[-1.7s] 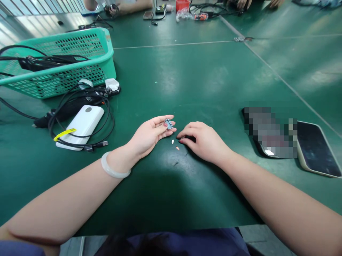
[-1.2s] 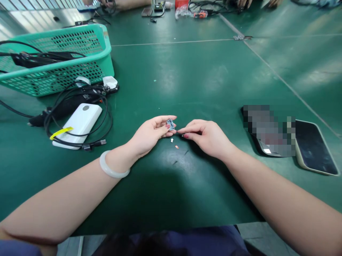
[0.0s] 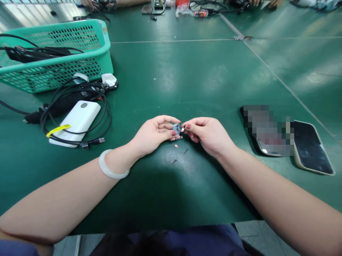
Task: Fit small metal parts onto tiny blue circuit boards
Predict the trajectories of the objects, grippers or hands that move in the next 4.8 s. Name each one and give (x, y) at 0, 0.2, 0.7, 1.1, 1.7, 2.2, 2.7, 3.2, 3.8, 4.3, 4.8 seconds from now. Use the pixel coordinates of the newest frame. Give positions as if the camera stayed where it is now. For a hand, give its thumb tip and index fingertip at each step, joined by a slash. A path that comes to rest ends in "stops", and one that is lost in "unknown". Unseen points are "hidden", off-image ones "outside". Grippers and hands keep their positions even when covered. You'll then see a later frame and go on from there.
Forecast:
tiny blue circuit board: (177, 129) (177, 130) (176, 130) (174, 131) (170, 120) (174, 125) (172, 124) (171, 124) (166, 117) (176, 128) (178, 131)
small silver contact: (171, 139) (171, 139) (171, 139) (171, 139) (171, 139) (171, 139) (171, 139) (171, 139) (171, 141) (178, 127) hidden
left hand: (182, 132)/(178, 123) (183, 133)/(178, 126) (182, 131)/(177, 125) (180, 133)/(174, 127) (171, 121)/(173, 114) (178, 124)/(172, 121) (179, 124)/(169, 122) (178, 124)/(168, 122) (166, 117)/(163, 113) (180, 128)/(172, 125) (183, 129)/(177, 129)
right hand: (180, 124)/(182, 128) (177, 127)/(180, 131) (173, 126)/(179, 130) (171, 126)/(177, 132) (180, 133)/(181, 135) (182, 124)/(179, 128) (177, 125)/(177, 129) (177, 124)/(176, 129) (171, 141)/(171, 141) (183, 122)/(179, 127) (184, 124)/(176, 134)

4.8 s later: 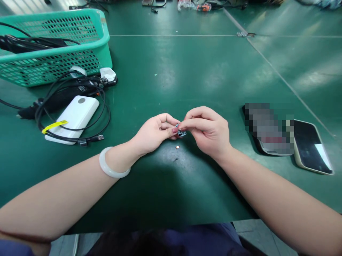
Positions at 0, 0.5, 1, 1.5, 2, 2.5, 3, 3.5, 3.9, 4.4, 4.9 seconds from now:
tiny blue circuit board: (180, 129) (170, 115) (169, 115) (172, 119) (178, 128) (179, 128) (179, 130) (180, 130) (178, 126) (179, 129) (171, 114)
left hand: (185, 127)/(179, 127) (171, 115)/(168, 114) (169, 115)/(166, 112) (175, 118)/(171, 116) (183, 128)/(176, 124) (183, 128)/(177, 124) (184, 132)/(178, 127) (186, 132)/(178, 127) (184, 125)/(176, 123) (185, 129)/(177, 125) (170, 114)/(167, 113)
right hand: (186, 122)/(178, 132) (189, 121)/(182, 123) (179, 145)/(177, 147) (182, 137)/(182, 142) (189, 126)/(188, 128) (191, 129)/(190, 133) (188, 128)/(185, 127) (190, 125)/(183, 124) (187, 123)/(183, 127) (184, 124)/(181, 129) (183, 133)/(181, 133)

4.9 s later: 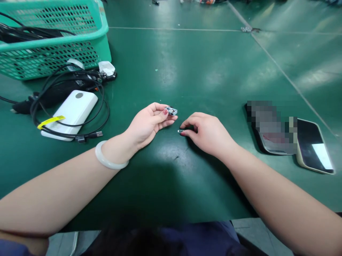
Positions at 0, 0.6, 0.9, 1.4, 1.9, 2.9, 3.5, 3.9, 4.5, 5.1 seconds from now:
tiny blue circuit board: (172, 111) (173, 116) (174, 116) (174, 117) (175, 117) (179, 123) stops
rectangular metal clip: (181, 131) (185, 132) (188, 132) (186, 131) (185, 126) (182, 124) (181, 124) (180, 124) stops
left hand: (171, 111)/(168, 110) (174, 115)/(175, 107) (175, 116)/(176, 109) (177, 119)/(174, 111) (178, 121)/(176, 110) (182, 129)/(182, 118) (182, 128)/(182, 118) (182, 129)/(182, 119) (182, 129)/(181, 119) (179, 128)/(180, 117)
right hand: (183, 130)/(182, 131) (198, 122)/(189, 128) (191, 126)/(186, 129) (189, 128)/(188, 129) (191, 127)/(190, 129) (188, 120)/(184, 124) (188, 120)/(184, 124) (186, 122)/(184, 124) (185, 122)/(184, 124) (192, 119)/(188, 119)

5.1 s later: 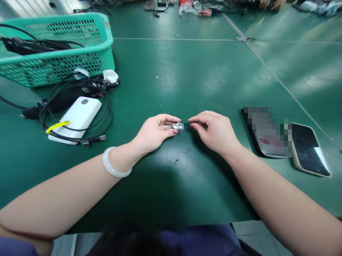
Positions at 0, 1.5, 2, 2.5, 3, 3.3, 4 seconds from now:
tiny blue circuit board: hidden hidden (150, 135) (165, 115) (167, 118) (173, 121) (181, 127)
right hand: (192, 124)/(187, 123) (188, 125)/(182, 116) (186, 126)/(181, 117) (185, 127)/(179, 121) (177, 129)/(172, 129) (185, 125)/(180, 123) (180, 125)/(182, 125)

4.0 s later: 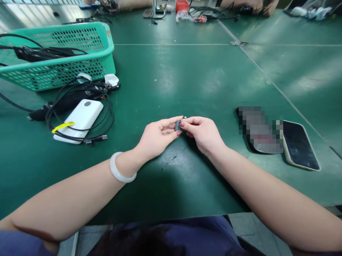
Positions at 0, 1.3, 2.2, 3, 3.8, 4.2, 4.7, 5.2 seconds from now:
tiny blue circuit board: (178, 126) (165, 116) (165, 116) (169, 119) (170, 121) (170, 123) (170, 124) (168, 119)
left hand: (183, 133)/(183, 117) (164, 115)/(163, 109) (169, 119)/(165, 111) (173, 120)/(167, 115) (174, 124)/(170, 117) (176, 127)/(171, 119) (179, 127)/(171, 120) (172, 119)/(166, 115)
right hand: (177, 123)/(179, 124) (177, 128)/(174, 131) (174, 124)/(172, 127) (182, 116)/(175, 116) (180, 119)/(177, 120) (176, 122)/(173, 123) (176, 122)/(172, 124) (180, 130)/(178, 130)

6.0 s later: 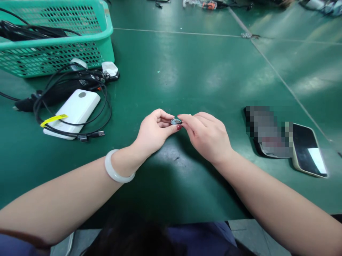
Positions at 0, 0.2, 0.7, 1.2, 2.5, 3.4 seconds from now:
rectangular metal clip: (190, 115) (190, 115) (190, 116) (186, 120) (180, 123) (178, 122)
right hand: (186, 122)/(175, 120) (185, 124)/(174, 121) (189, 118)/(190, 114) (193, 118)/(184, 120) (187, 117)/(182, 123) (189, 116)/(183, 120)

